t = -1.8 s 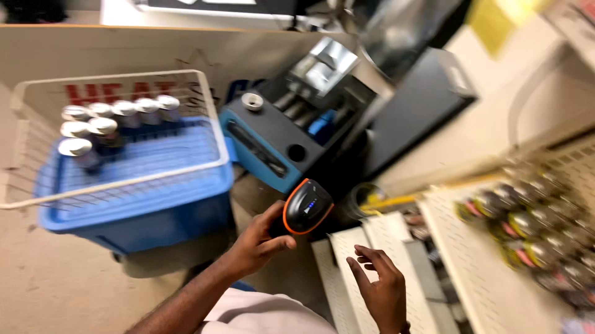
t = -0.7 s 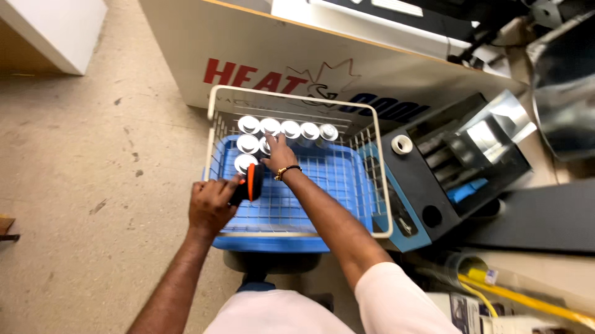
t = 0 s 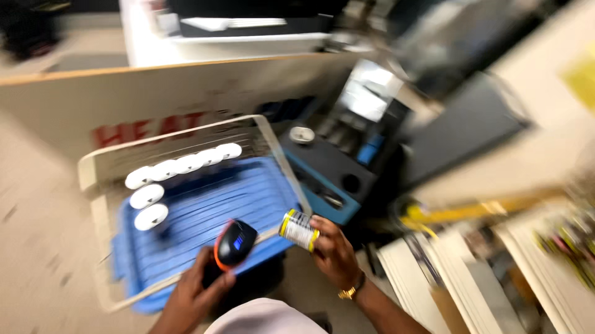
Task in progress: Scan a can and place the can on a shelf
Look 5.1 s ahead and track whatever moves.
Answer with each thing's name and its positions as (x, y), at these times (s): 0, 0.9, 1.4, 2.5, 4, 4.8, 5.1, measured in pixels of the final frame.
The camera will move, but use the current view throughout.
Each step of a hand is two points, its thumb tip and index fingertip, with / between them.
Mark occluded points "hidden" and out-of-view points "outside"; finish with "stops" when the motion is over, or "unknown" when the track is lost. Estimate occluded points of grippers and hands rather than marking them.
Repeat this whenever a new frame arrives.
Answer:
black and orange barcode scanner: (234, 244) outside outside (484, 266) (204, 221) (218, 232) (251, 239)
can with yellow and black label: (299, 230) outside outside (590, 268) hidden hidden hidden
can with blue and white label: (229, 153) (229, 153) (229, 153) (229, 153) (229, 153) (246, 170) (311, 213)
left hand: (227, 278)/(226, 257) outside outside (485, 284)/(463, 265) (199, 251)/(194, 226) (213, 259)/(206, 236) (250, 267)/(245, 251)
right hand: (311, 244)/(315, 244) outside outside (561, 261)/outside (281, 218)/(287, 213) (253, 189)/(245, 167) (317, 229)/(316, 227)

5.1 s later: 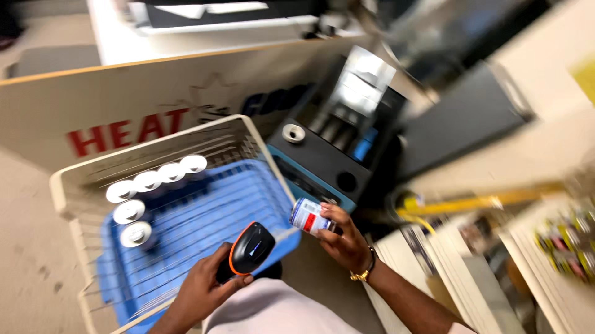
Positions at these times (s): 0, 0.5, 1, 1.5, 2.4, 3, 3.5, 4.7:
black and orange barcode scanner: (251, 248) (403, 328) outside outside outside outside (230, 305) (167, 243)
can with blue and white label: (311, 217) (462, 322) outside outside outside stops
can with blue and white label: (193, 167) (193, 167) (193, 167) (193, 167) (193, 167) (193, 167) (193, 167) (213, 167)
left hand: (252, 278)/(246, 260) outside/(398, 321) outside outside outside outside (252, 327)/(231, 323) (166, 268)/(154, 248)
right hand: (318, 231)/(318, 231) (434, 322)/outside outside outside outside outside (380, 310)/(385, 298) (211, 176)/(226, 156)

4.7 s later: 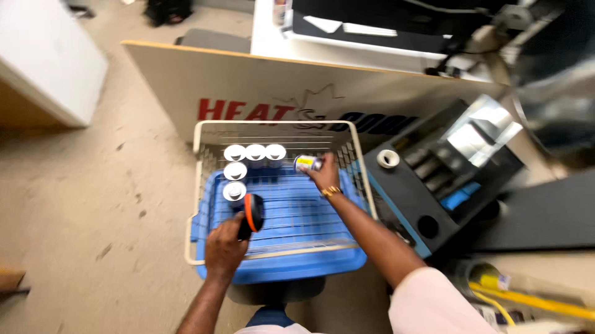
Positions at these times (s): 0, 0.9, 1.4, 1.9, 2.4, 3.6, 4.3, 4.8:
black and orange barcode scanner: (252, 213) outside outside outside outside outside (256, 238) (242, 221)
can with blue and white label: (308, 164) outside outside outside outside outside stops
left hand: (244, 234)/(242, 213) outside outside outside outside outside (261, 264)/(249, 245) (227, 235)/(227, 219)
right hand: (301, 172)/(320, 159) outside outside outside outside outside (373, 325)/(376, 308) (266, 209)/(264, 192)

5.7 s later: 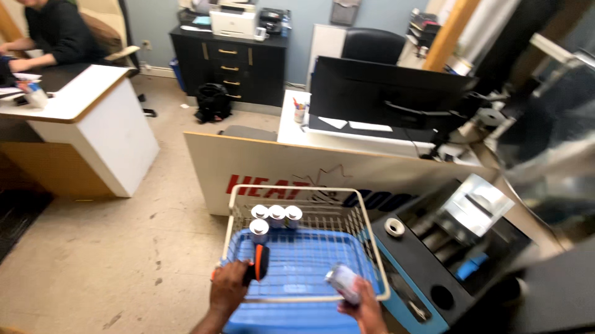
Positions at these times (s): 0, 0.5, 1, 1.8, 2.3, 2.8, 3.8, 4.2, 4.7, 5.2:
black and orange barcode scanner: (259, 263) (332, 314) outside outside outside outside outside outside (334, 297) (259, 250)
can with blue and white label: (343, 282) outside outside outside outside outside outside hidden hidden hidden
left hand: (248, 275)/(249, 262) outside/(330, 322) outside outside outside outside outside outside (346, 328)/(328, 310) (252, 270)/(248, 255)
right hand: (356, 280)/(350, 283) outside unknown

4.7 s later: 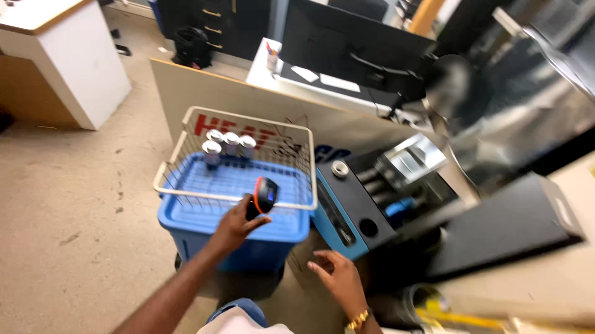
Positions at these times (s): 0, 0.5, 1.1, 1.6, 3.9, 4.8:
black and orange barcode scanner: (265, 196) (213, 169) (211, 171) (261, 204) outside (229, 188)
can with blue and white label: (246, 146) (246, 146) (252, 159) (313, 205) outside hidden
left hand: (271, 219)/(260, 207) (204, 186)/(202, 172) (203, 187)/(201, 171) (245, 211)/(254, 212) outside (233, 211)/(229, 196)
right hand: (309, 265)/(313, 256) (248, 173)/(254, 165) (250, 168)/(260, 156) (329, 209)/(306, 214) outside (281, 253)/(285, 249)

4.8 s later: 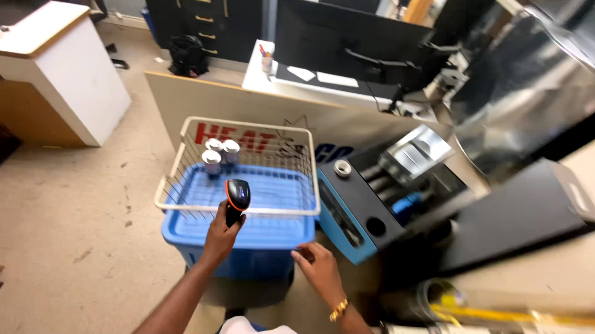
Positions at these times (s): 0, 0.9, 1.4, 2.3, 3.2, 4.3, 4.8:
black and orange barcode scanner: (237, 195) (211, 181) (221, 173) (324, 324) outside outside outside
can with blue and white label: (212, 162) (211, 157) (270, 172) (348, 269) (388, 298) hidden hidden
left hand: (243, 217)/(237, 202) (210, 196)/(203, 183) (223, 186)/(213, 173) outside outside outside outside
right hand: (293, 254)/(296, 251) (213, 171)/(208, 164) (283, 168)/(279, 172) (363, 256)/(343, 260) (368, 307)/(391, 279) outside unknown

